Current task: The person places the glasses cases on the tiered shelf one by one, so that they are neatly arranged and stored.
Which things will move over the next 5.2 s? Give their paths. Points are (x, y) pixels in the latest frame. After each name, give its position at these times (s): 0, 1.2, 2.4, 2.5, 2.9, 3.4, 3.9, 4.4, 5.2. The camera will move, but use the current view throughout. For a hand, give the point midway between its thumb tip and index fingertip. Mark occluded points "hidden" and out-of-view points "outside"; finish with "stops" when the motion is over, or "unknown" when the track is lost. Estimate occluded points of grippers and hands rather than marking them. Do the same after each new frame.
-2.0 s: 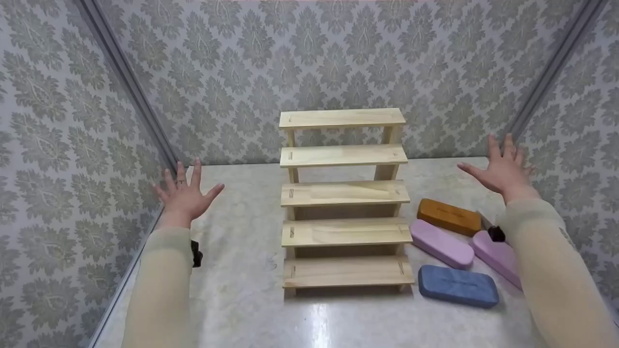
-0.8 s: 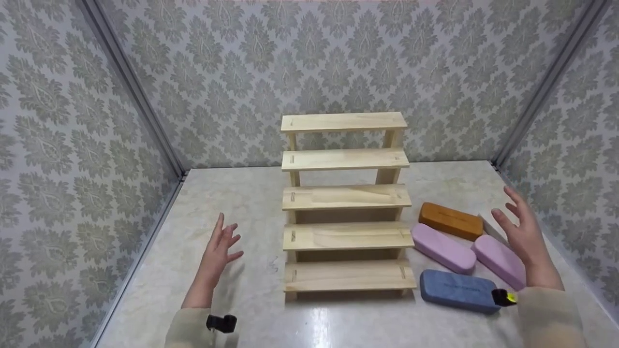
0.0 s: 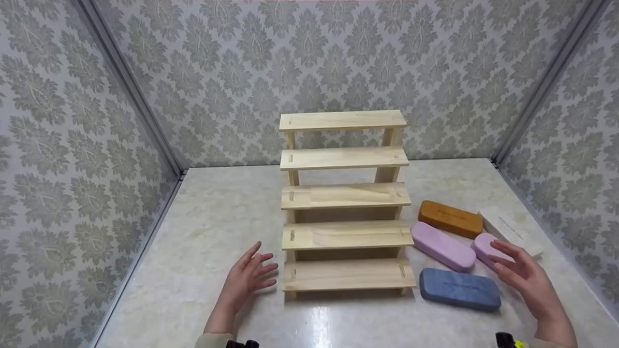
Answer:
blue glasses case: (459, 289) (459, 289) (460, 288) (461, 288) (462, 289) (468, 282) (471, 270) (472, 256) (463, 223)
left hand: (257, 244) (282, 265) stops
right hand: (485, 247) (472, 282) (474, 285) (474, 284) (476, 285) (482, 279) (485, 269) (488, 255) (480, 224)

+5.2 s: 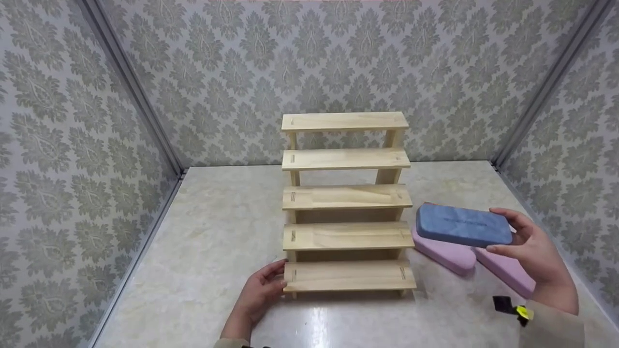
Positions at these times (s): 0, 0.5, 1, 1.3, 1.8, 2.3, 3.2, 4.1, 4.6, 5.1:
blue glasses case: (464, 225) (452, 202) (436, 179) (421, 163) (400, 133) (378, 114) (357, 112) (352, 114) stops
right hand: (481, 226) (470, 202) (452, 178) (438, 162) (416, 132) (394, 111) (374, 106) (372, 109) (374, 110) (383, 110)

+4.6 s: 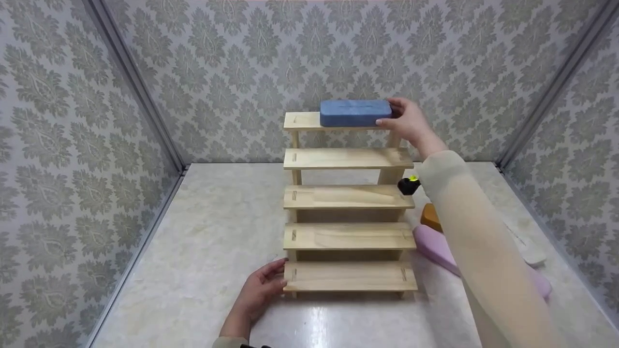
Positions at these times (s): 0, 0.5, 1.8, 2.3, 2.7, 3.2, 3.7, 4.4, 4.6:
right hand: (377, 109) (387, 109) (432, 131) (459, 160) (486, 187) (513, 222) (535, 253) (533, 266) (530, 273)

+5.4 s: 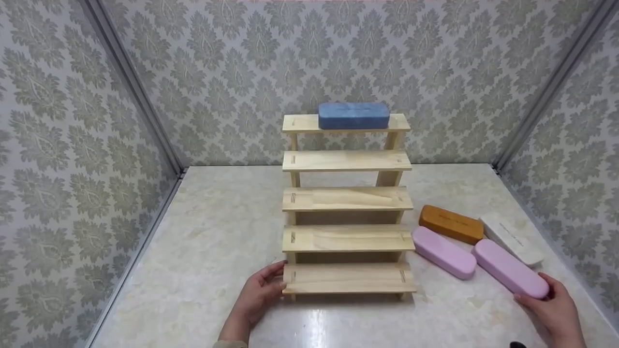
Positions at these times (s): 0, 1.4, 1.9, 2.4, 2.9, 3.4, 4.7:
pink glasses case: (511, 269) (521, 269) (521, 261) (523, 251) (522, 238) (519, 223) (475, 179)
right hand: (521, 280) (533, 276) (534, 267) (537, 259) (536, 247) (534, 235) (491, 188)

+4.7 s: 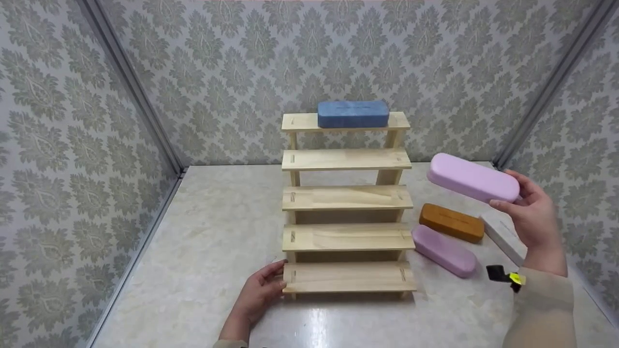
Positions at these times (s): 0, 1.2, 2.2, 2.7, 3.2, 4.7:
pink glasses case: (473, 179) (402, 155) (356, 150) (351, 151) stops
right hand: (492, 186) (418, 155) (372, 147) stops

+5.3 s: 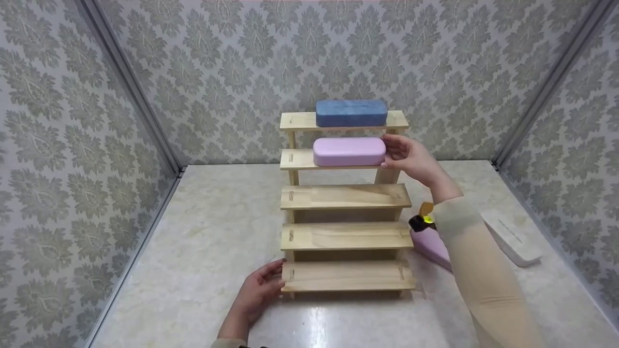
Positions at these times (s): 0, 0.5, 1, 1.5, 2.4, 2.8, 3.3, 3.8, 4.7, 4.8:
right hand: (376, 148) (394, 154) (414, 167) (437, 190) (462, 228) (464, 238) (461, 249) (454, 254) stops

